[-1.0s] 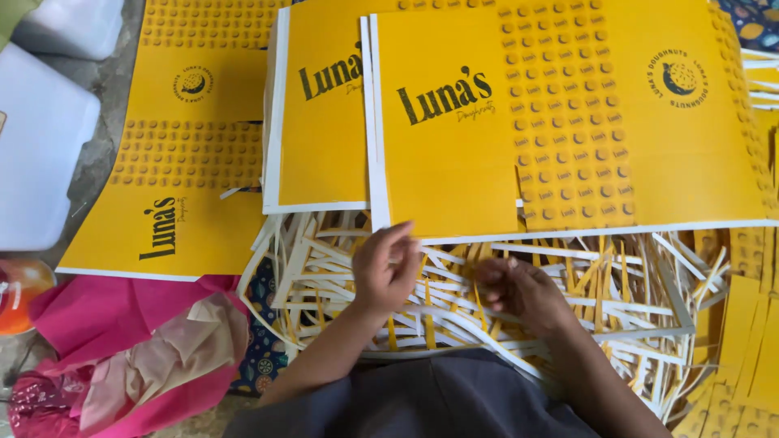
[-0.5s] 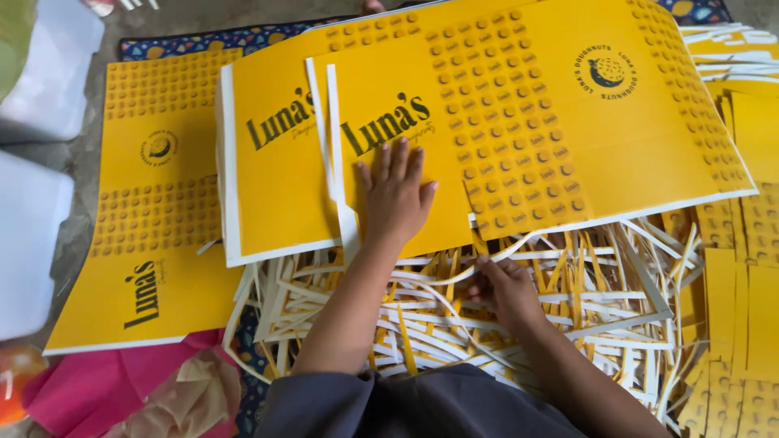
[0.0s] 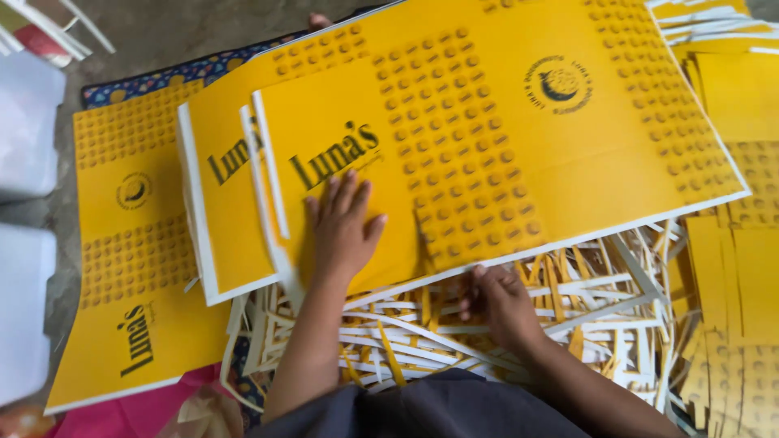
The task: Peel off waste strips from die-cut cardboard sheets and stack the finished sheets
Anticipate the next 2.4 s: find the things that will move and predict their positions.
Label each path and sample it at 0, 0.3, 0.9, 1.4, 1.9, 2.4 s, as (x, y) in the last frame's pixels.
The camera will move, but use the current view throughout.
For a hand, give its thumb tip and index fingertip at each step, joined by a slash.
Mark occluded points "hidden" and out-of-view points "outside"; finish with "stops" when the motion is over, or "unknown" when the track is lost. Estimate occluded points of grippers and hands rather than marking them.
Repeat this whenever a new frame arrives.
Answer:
yellow Luna's die-cut cardboard sheet: (484, 146) (496, 166) (496, 211) (477, 210) (482, 231) (467, 221)
long white waste strip: (529, 253) (537, 277) (518, 331) (518, 336) (526, 343) (528, 347)
left hand: (382, 218)/(367, 183) (365, 230)/(352, 200) (487, 187)/(462, 142) (468, 190)/(455, 146) (449, 197)/(441, 159) (442, 195)/(435, 160)
right hand: (477, 265)/(476, 288) (530, 259)/(518, 281) (489, 321)/(477, 333) (510, 336)/(491, 357) (601, 344)/(589, 357) (605, 362)/(586, 362)

